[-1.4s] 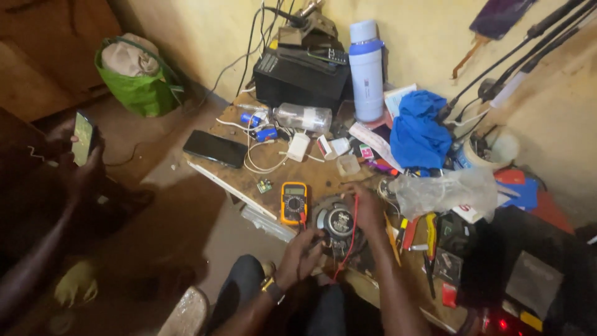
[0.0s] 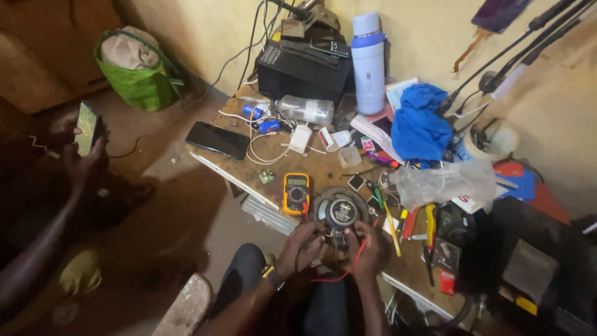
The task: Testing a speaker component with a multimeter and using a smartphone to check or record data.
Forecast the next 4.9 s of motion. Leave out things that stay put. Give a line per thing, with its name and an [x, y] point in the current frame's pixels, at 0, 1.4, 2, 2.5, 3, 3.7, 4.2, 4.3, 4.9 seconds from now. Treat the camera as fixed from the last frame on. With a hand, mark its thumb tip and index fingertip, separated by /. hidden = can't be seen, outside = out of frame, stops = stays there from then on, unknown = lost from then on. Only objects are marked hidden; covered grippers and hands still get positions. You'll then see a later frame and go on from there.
round black speaker: [340, 212] [340, 212] [340, 212] [334, 212] [393, 227] [360, 231] [335, 203] stops
red multimeter probe with lead: [365, 243] [316, 249] [304, 255] [304, 257] [306, 259] [302, 259] [293, 255] [294, 255] [334, 249]
black multimeter probe with lead: [313, 238] [296, 252] [292, 251] [284, 256] [285, 261] [279, 261] [270, 261] [272, 261] [313, 266]
left hand: [321, 236]/[324, 229] [308, 245]/[314, 247] [299, 243]/[305, 244] [294, 248]/[301, 255] [298, 252]/[306, 257] [293, 252]/[302, 255] [283, 252]/[290, 252] [287, 250]/[294, 252] [327, 258]/[333, 263]
right hand: [349, 228]/[356, 223] [315, 260]/[310, 240] [311, 263]/[305, 241] [329, 215]/[348, 204] [408, 228]/[403, 228] [369, 218]/[373, 215] [329, 207]/[350, 196] [339, 209]/[354, 199] [333, 265]/[332, 255]

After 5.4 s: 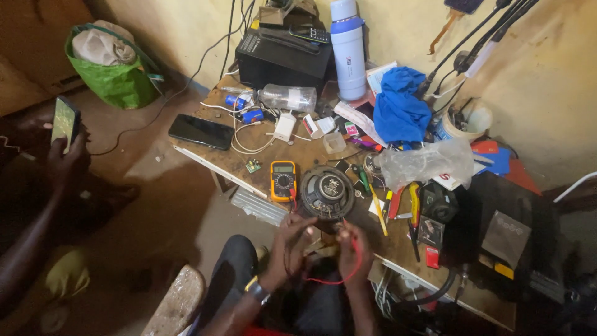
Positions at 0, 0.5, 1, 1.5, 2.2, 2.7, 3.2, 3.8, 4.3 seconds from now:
red multimeter probe with lead: [351, 233] [346, 213] [343, 215] [341, 215] [344, 218] [344, 216] [345, 215] stops
black multimeter probe with lead: [300, 230] [304, 208] [302, 210] [306, 210] [308, 215] [305, 216] [302, 215] stops
left hand: [312, 231]/[317, 221] [315, 207]/[313, 202] [314, 207]/[314, 202] [317, 208]/[318, 205] [319, 210]/[318, 206] [319, 210]/[319, 206] stops
right hand: [347, 233]/[344, 225] [341, 210]/[339, 206] [337, 213]/[335, 209] stops

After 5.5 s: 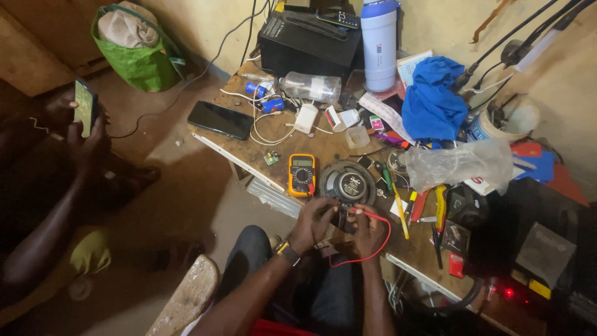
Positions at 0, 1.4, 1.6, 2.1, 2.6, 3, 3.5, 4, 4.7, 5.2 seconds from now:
round black speaker: [348, 186] [348, 186] [348, 186] [349, 188] [334, 172] [332, 154] stops
orange digital multimeter: [301, 175] [301, 175] [301, 175] [301, 175] [294, 163] [293, 159] [288, 150] [286, 152] stops
red multimeter probe with lead: [367, 214] [326, 259] [320, 251] [305, 203] hidden hidden hidden [275, 121] hidden hidden
black multimeter probe with lead: [324, 210] [310, 251] [308, 252] [292, 209] hidden hidden hidden hidden hidden hidden
left hand: [338, 207]/[339, 202] [320, 250]/[333, 231] [312, 249]/[327, 236] [296, 212]/[312, 192] [309, 181]/[297, 155] [307, 176]/[297, 142] [288, 140]/[289, 124] [271, 107]/[273, 93] [280, 143]/[281, 148] [279, 160]/[280, 150]
right hand: [359, 210]/[356, 206] [334, 248]/[330, 230] [326, 253]/[323, 236] [348, 208]/[362, 193] [327, 177]/[341, 165] [321, 160]/[337, 148] [303, 186]/[310, 176] [334, 142]/[327, 140] [295, 152]/[296, 151] [287, 158]/[290, 150]

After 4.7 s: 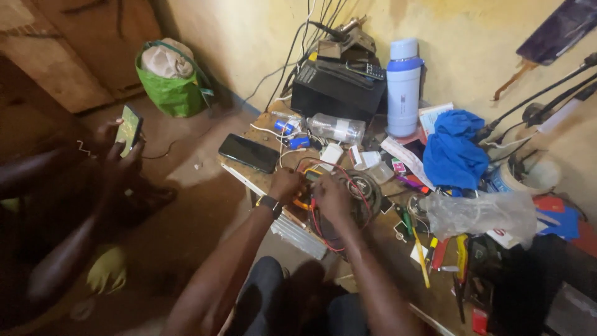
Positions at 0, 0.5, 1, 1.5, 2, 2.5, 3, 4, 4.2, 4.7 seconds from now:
left hand: [302, 178]/[303, 183] [301, 195]/[303, 184] [303, 196]/[303, 184] [303, 197]/[303, 185] [304, 198]/[304, 187] [300, 198]/[298, 188] [242, 260]/[249, 266] outside outside unknown
right hand: [318, 188]/[319, 187] [309, 193]/[312, 185] [317, 191]/[317, 185] [308, 187]/[320, 196] [314, 191]/[316, 192] [332, 193]/[329, 189] [254, 268]/[252, 268] outside outside outside

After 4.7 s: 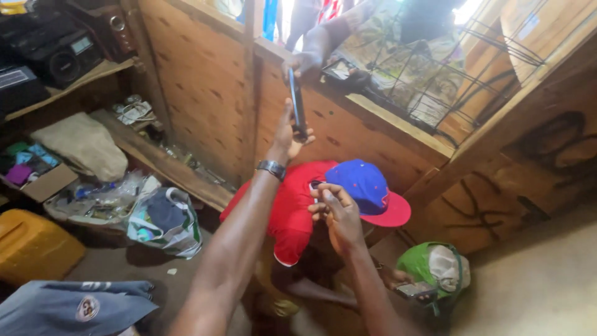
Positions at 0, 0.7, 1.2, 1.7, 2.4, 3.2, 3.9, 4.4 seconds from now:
black smartphone with motorcycle wallpaper: [298, 105] [321, 144] [397, 286] outside outside outside hidden hidden
left hand: [289, 101]/[297, 113] [299, 144]/[326, 158] [335, 295]/[367, 285] outside outside outside outside outside
right hand: [326, 193]/[321, 187] [348, 175]/[346, 169] [375, 299]/[384, 285] outside outside outside outside unknown

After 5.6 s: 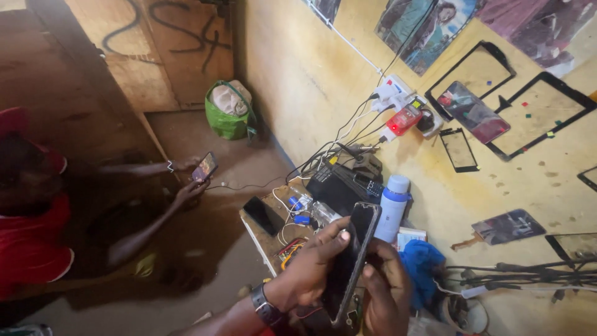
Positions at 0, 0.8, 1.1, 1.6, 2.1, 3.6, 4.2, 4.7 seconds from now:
black smartphone with motorcycle wallpaper: [352, 261] [361, 257] [362, 259] [359, 255] [353, 251] [367, 234] [327, 273] [266, 215]
left hand: [349, 238]/[356, 219] [338, 241]/[344, 203] [335, 246]/[342, 206] [331, 242]/[338, 204] [324, 239]/[334, 204] [346, 211]/[361, 203] [313, 272]/[314, 248] [241, 202]/[286, 212]
right hand: [366, 269]/[364, 244] [392, 251]/[348, 224] [393, 251]/[341, 229] [389, 247]/[345, 221] [384, 242]/[350, 210] [395, 221]/[375, 211] [352, 271]/[354, 250] [360, 236]/[358, 232]

